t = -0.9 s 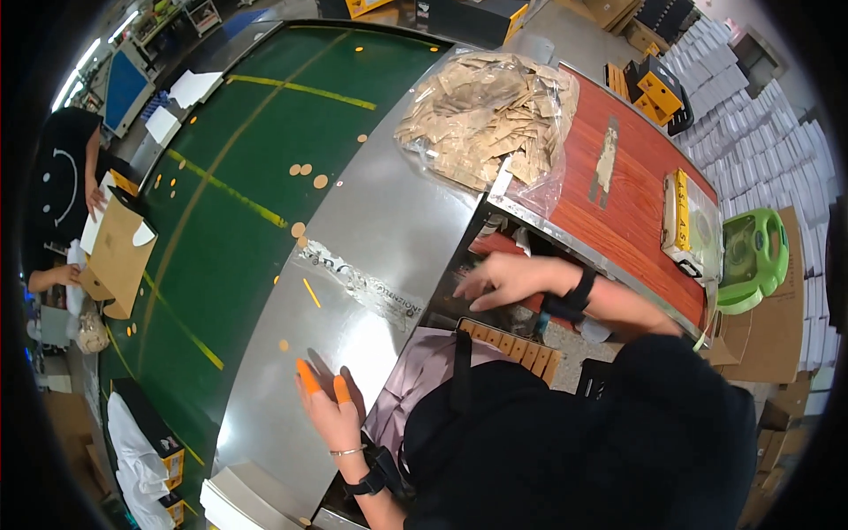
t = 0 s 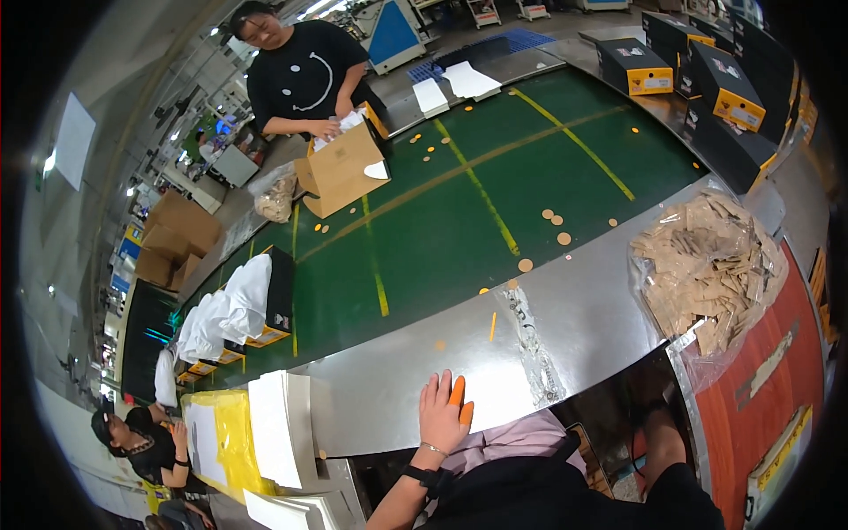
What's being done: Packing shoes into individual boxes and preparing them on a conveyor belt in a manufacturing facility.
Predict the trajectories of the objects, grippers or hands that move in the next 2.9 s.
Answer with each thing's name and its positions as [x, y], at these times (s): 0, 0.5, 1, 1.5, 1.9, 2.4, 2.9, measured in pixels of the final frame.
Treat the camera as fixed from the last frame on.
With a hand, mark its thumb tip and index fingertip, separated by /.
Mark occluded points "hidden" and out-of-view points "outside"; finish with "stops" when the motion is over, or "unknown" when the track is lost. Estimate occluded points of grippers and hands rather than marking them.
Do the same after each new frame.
drinking bottle with white lid: hidden [644, 412] [509, 403] [461, 409] [471, 387] [469, 395] [458, 358]
left hand: [471, 404]/[460, 381] [465, 395]/[438, 364] [448, 405]/[425, 345] [471, 440]/[474, 390] [470, 411]/[445, 373] [445, 422]/[444, 370] [462, 369]/[435, 361]
right hand: [646, 367]/[643, 369] [626, 420]/[646, 401] [498, 428]/[511, 375] [464, 437]/[466, 384] [467, 410]/[483, 361] [460, 423]/[472, 372] [445, 394]/[463, 352]

